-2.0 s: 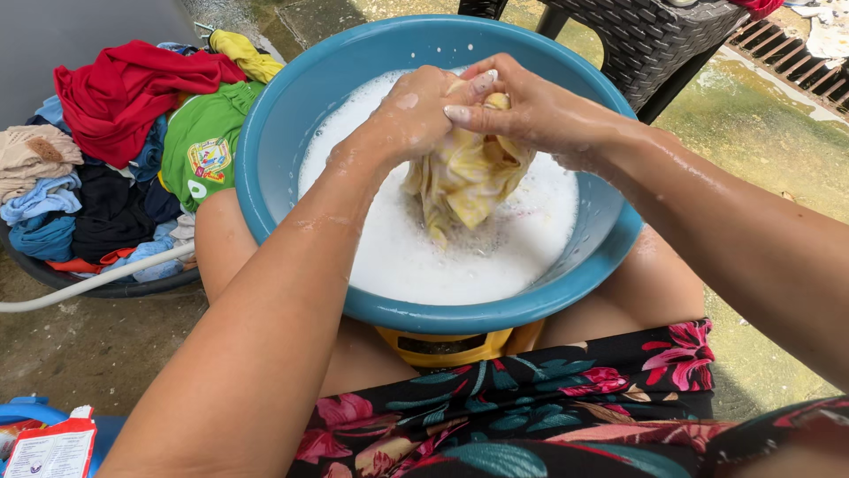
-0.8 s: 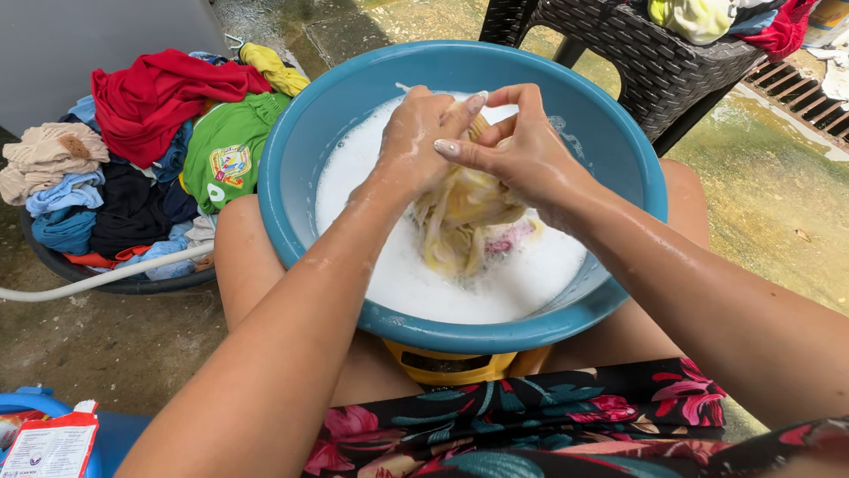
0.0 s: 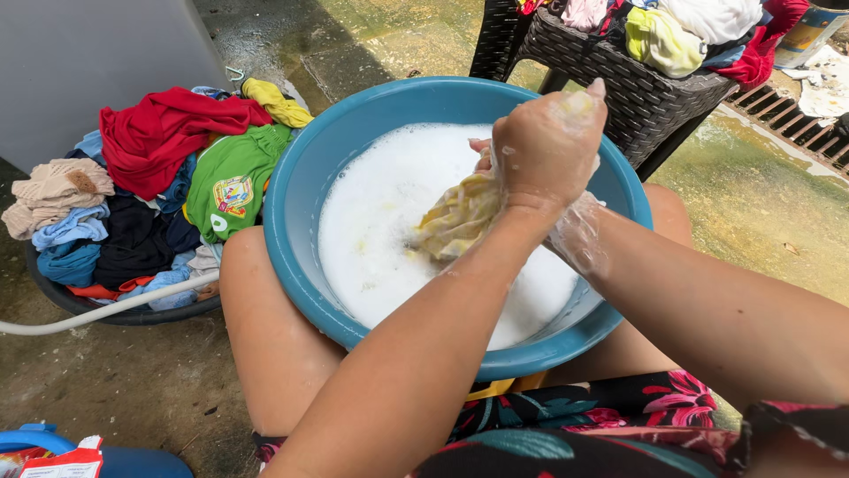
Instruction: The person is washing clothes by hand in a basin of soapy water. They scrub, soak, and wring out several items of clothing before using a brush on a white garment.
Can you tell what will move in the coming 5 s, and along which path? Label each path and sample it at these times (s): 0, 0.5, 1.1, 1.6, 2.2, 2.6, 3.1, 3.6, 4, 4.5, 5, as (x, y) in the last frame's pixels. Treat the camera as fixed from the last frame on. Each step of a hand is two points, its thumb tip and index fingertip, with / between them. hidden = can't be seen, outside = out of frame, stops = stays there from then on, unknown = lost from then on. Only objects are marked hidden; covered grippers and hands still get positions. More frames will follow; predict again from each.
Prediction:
yellow and white patterned garment: (464, 212) (472, 212) (456, 189) (476, 195) (465, 193) (473, 118) (502, 149) (474, 192) (488, 117) (501, 128) (466, 162)
left hand: (606, 89)/(588, 128) (485, 107)/(476, 155) (607, 60)/(573, 101) (506, 56)/(491, 78) (570, 115)/(550, 123) (385, 65)/(373, 94) (534, 134)/(514, 106) (430, 137)/(398, 108) outside (474, 140)/(441, 124) (463, 72)/(443, 84)
right hand: (502, 126)/(492, 134) (494, 143)/(476, 139) (496, 113)/(484, 118) (454, 166)/(437, 164) (511, 136)/(487, 148) outside/(488, 32) (544, 56)/(471, 91) (491, 77)/(490, 102) (443, 183)/(443, 160) (541, 24)/(497, 39) (462, 114)/(448, 126)

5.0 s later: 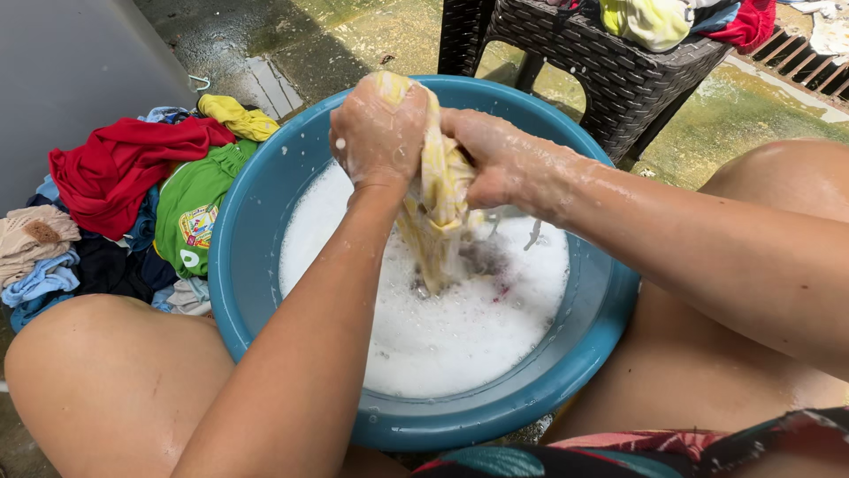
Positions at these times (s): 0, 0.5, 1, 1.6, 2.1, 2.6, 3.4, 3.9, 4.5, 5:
yellow and white patterned garment: (435, 186) (412, 186) (451, 150) (450, 185) (464, 219) (234, 171) (366, 253) (393, 151) (394, 233) (450, 123)
left hand: (417, 91)/(399, 104) (429, 241)/(408, 193) (458, 214)/(431, 192) (535, 82)/(517, 103) (455, 187)/(455, 146) (78, 5)/(91, 12) (401, 203)/(408, 191) (363, 225)/(365, 214) (395, 48)/(387, 75) (425, 214)/(410, 200)
right hand: (423, 135)/(412, 149) (488, 205)/(470, 197) (445, 64)/(452, 81) (452, 116)/(442, 131) (431, 106)/(423, 125) (544, 216)/(555, 223) (377, 156)/(374, 157) outside (374, 268)/(375, 254) outside/(422, 9)

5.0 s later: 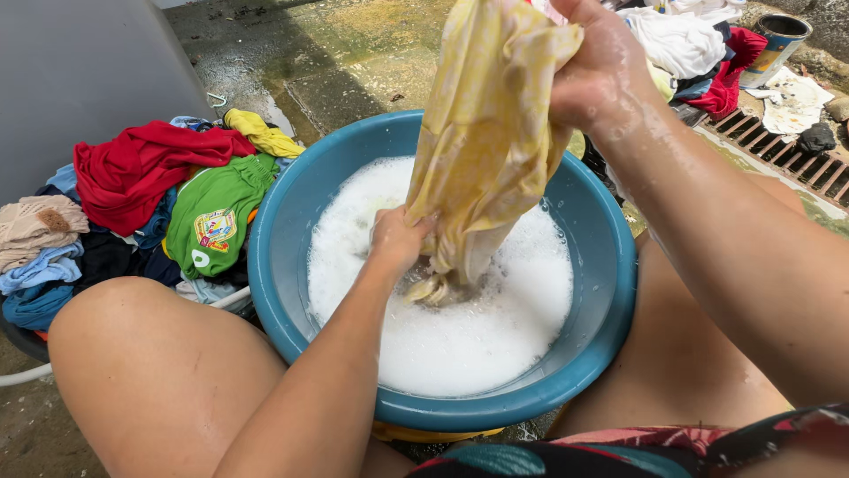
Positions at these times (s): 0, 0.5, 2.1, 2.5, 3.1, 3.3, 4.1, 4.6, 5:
yellow and white patterned garment: (484, 139) (465, 218) (475, 146) (490, 108) (524, 224) (448, 205) (488, 158) (493, 235) (459, 202)
left hand: (450, 217)/(435, 205) (443, 129)/(430, 147) (450, 55)/(456, 73) (463, 181)/(439, 171) (547, 145)/(521, 144) (385, 183)/(366, 180) (460, 184)/(434, 173) (514, 119)/(508, 120) (426, 90)/(402, 95)
right hand: (523, 15)/(476, 43) (477, 140)/(461, 147) (461, 148)/(454, 141) unknown

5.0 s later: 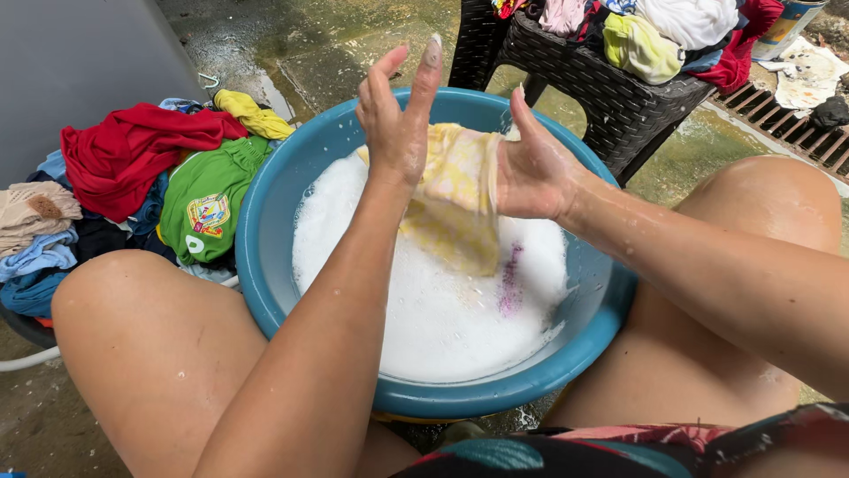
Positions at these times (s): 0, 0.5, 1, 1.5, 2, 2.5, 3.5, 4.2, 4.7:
yellow and white patterned garment: (451, 193) (506, 196) (458, 201) (464, 254) (494, 115) (462, 121) (482, 137) (489, 182) (469, 139)
left hand: (417, 75)/(393, 81) (633, 147)/(602, 132) (411, 156)/(385, 165) (459, 221)/(452, 223) (433, 117)/(439, 138) (495, 101)/(472, 94) (400, 223)/(469, 220) (480, 121)/(493, 101) (393, 152)/(469, 155)
right hand: (533, 66)/(445, 114) (485, 130)/(452, 159) (526, 159)/(537, 122) (480, 256)/(477, 221) (540, 64)/(503, 67) (513, 179)/(483, 189) (510, 112)/(466, 110) (518, 138)/(491, 143) (490, 112)/(463, 107)

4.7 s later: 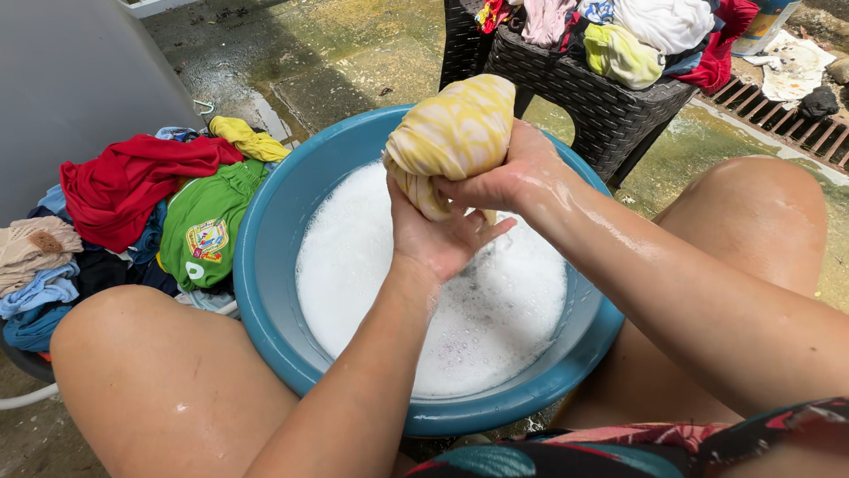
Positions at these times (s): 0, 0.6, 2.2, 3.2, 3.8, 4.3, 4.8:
yellow and white patterned garment: (451, 135) (486, 160) outside outside stops
pale green underwear: hidden hidden hidden hidden (458, 171) (441, 230) (457, 162)
left hand: (380, 154)/(455, 151) (520, 176)/(504, 114) outside (451, 287)/(459, 270) (404, 192)/(407, 187) (390, 120)/(397, 161) (393, 181)/(400, 189)
right hand: (475, 108)/(448, 104) (502, 134)/(451, 142) outside (546, 276)/(541, 276) (511, 31)/(505, 57) (433, 156)/(432, 166) (551, 40)/(545, 66)

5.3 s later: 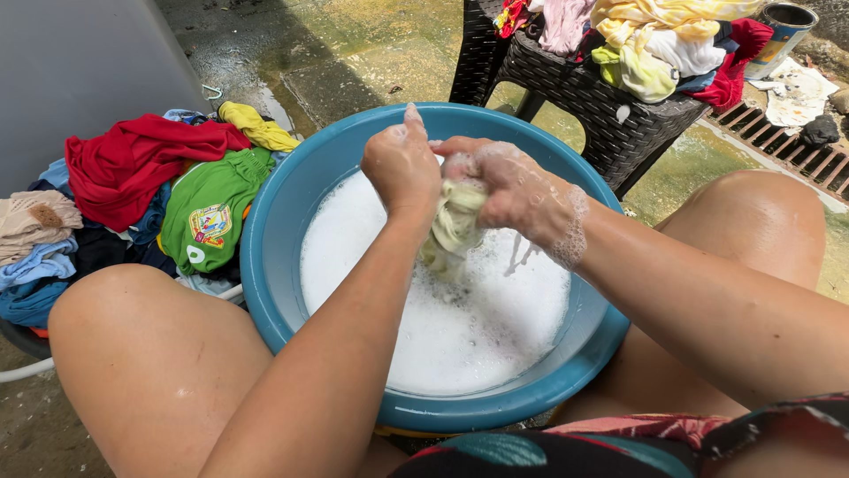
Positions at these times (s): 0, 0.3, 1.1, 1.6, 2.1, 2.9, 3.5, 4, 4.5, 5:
pale green underwear: (454, 219) (460, 237) (441, 207) (454, 190) (440, 154) (468, 195) (452, 151) (451, 143) (460, 136) (436, 155)
left hand: (414, 106)/(427, 146) (463, 155)/(454, 200) (375, 69)/(363, 107) (424, 168)/(430, 190) (363, 72)/(349, 85) (547, 99)/(535, 110) (468, 26)/(446, 37) (342, 102)/(376, 109) (416, 145)/(398, 164) (330, 120)/(352, 131)
right hand: (437, 144)/(444, 158) (453, 186)/(459, 190) (471, 206)/(470, 220) (527, 67)/(458, 103) (540, 106)/(512, 139) (486, 145)/(468, 158) (433, 202)/(427, 223) (493, 90)/(475, 103) (488, 39)/(487, 59) (514, 145)/(508, 148)

